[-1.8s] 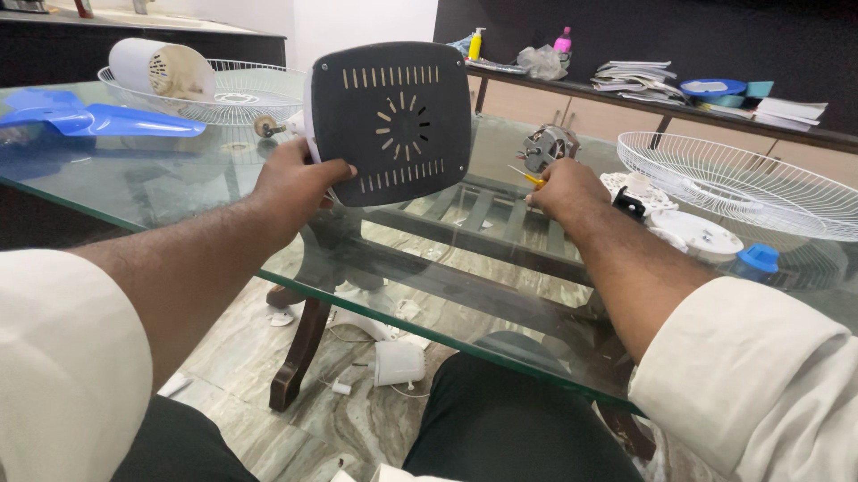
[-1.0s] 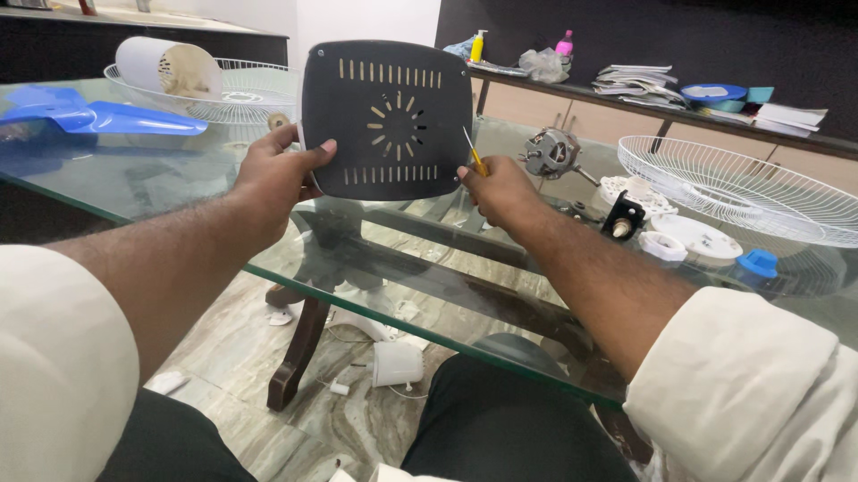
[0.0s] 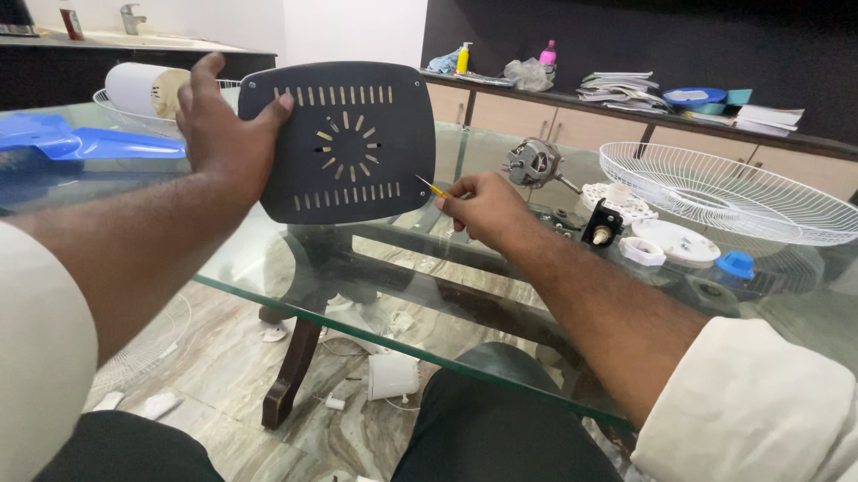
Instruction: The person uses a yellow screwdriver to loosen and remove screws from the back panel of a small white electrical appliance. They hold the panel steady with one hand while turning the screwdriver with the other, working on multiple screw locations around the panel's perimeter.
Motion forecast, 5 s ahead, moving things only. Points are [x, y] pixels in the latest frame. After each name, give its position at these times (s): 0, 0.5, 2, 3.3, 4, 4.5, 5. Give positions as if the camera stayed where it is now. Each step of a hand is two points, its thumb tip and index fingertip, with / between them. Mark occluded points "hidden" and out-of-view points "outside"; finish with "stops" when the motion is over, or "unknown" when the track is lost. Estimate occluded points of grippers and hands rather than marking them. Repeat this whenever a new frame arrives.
yellow screwdriver: [438, 191] [442, 203] [444, 200] [446, 193] [448, 196] [446, 191] [458, 200]
left hand: [290, 105]/[221, 59] [361, 122]/[379, 46] [363, 127]/[379, 60] stops
right hand: [439, 202]/[447, 207] [442, 211]/[454, 223] [450, 202]/[456, 234] [452, 195]/[465, 205] [452, 202]/[466, 208] [456, 190]/[451, 197] [466, 185]/[457, 214]

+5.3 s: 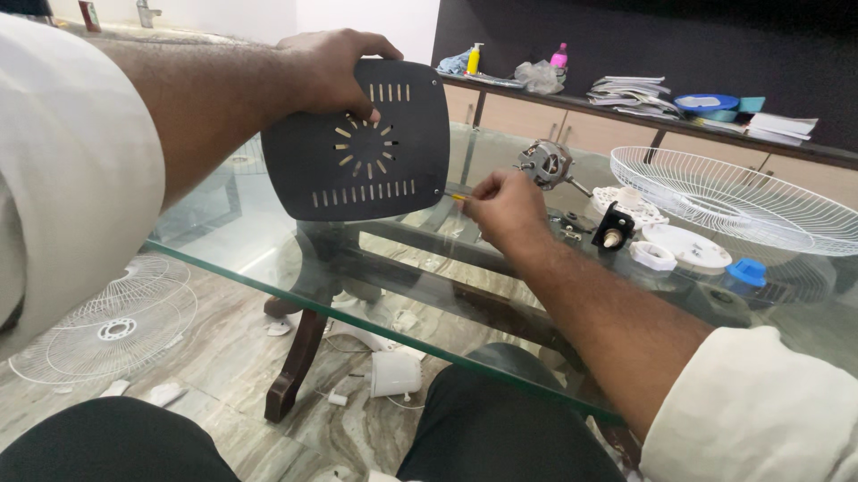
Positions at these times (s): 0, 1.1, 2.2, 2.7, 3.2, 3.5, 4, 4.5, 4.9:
right hand: [463, 203]/[474, 205] [448, 186]/[467, 206] [456, 196]/[473, 196] [465, 193]/[477, 192] [462, 185]/[477, 192] [457, 185]/[478, 193] [442, 175]/[460, 183] [446, 199]/[472, 190] [455, 187]/[464, 181]

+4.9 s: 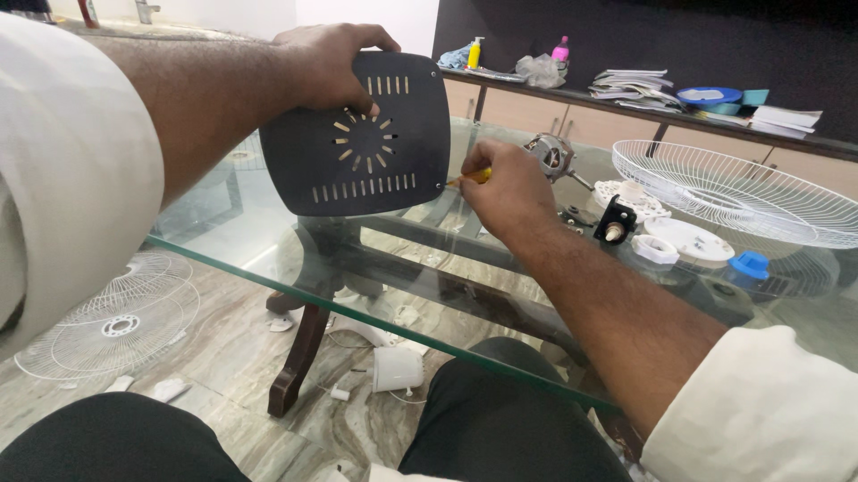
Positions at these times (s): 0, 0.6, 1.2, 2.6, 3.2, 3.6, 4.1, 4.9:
right hand: [457, 182]/[467, 175] [457, 186]/[467, 172] [459, 180]/[482, 185] [452, 175]/[476, 181] [460, 168]/[479, 186] [452, 185]/[460, 177] [460, 189]/[476, 187] [451, 176]/[467, 174]

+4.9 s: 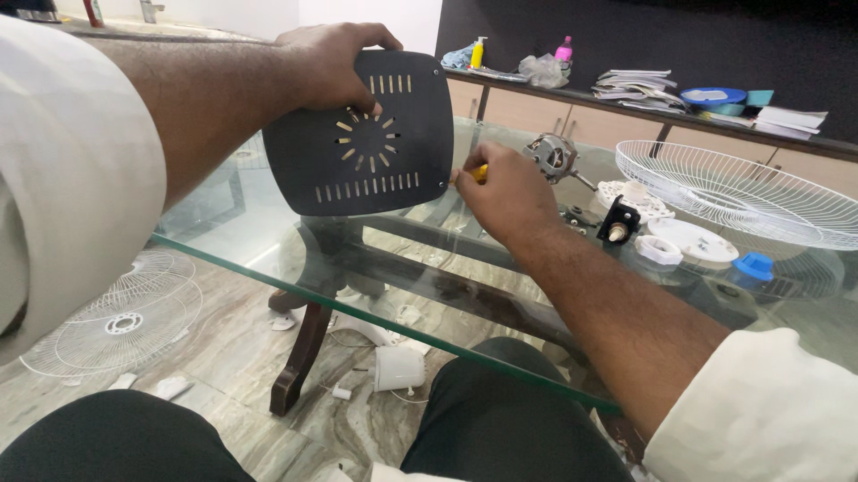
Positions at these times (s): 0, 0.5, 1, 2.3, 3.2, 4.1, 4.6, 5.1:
right hand: [452, 175]/[469, 173] [468, 189]/[476, 176] [474, 163]/[485, 179] [463, 182]/[480, 184] [462, 174]/[487, 187] [455, 188]/[462, 180] [457, 184]/[460, 175] [458, 182]/[466, 176]

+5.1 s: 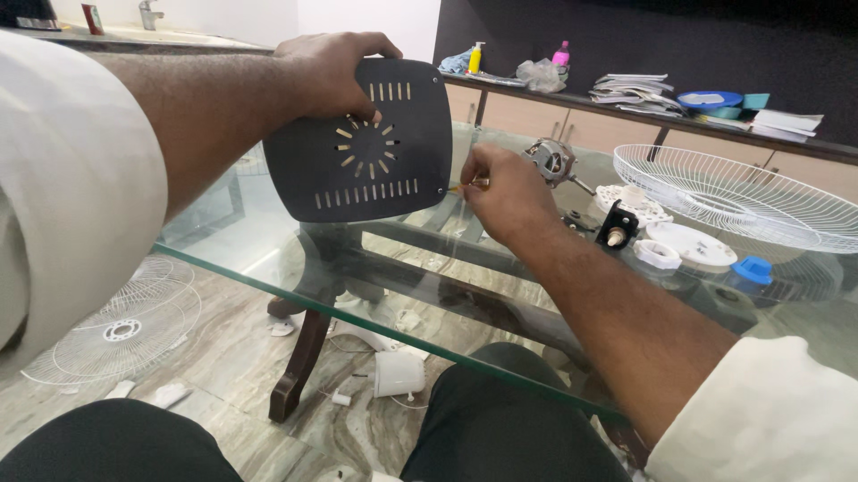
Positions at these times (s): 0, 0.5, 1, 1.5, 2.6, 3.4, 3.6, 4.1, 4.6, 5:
yellow screwdriver: [466, 186] [466, 188] [463, 191] [468, 201] [447, 175] [453, 177] [452, 174] [448, 185] [450, 179] [459, 215]
right hand: [457, 186]/[464, 181] [461, 192]/[473, 186] [470, 193]/[476, 186] [475, 218]/[477, 206] [445, 193]/[455, 192] [444, 193]/[456, 195] [441, 189]/[456, 197] [441, 202]/[465, 208] [445, 190]/[458, 205] [467, 200]/[445, 222]

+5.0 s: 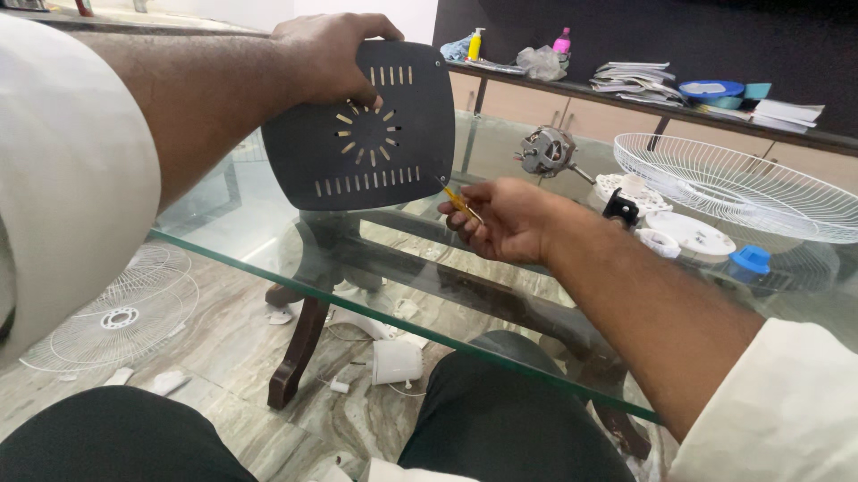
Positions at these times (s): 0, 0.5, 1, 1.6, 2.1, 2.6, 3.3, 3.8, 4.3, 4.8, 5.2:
yellow screwdriver: [460, 204] [462, 202] [465, 199] [469, 197] [472, 175] [475, 178] [477, 176] [478, 187] [482, 181] [478, 185] [473, 188]
left hand: [377, 105]/[388, 40] [379, 109]/[390, 41] [380, 107]/[390, 40] [379, 108]/[390, 41] [380, 107]/[390, 42] [382, 106]/[390, 41] [351, 101]/[383, 19] [321, 156]/[283, 121] [320, 169]/[294, 142] [313, 163]/[308, 142] [310, 160]/[302, 142]
right hand: [468, 188]/[445, 211] [469, 195]/[448, 207] [469, 192]/[451, 205] [469, 192]/[469, 201] [467, 175]/[466, 165] [465, 183]/[470, 175] [474, 182]/[480, 173] [471, 179]/[484, 184] [475, 186]/[481, 181] [471, 188]/[481, 182] [477, 183]/[485, 200]

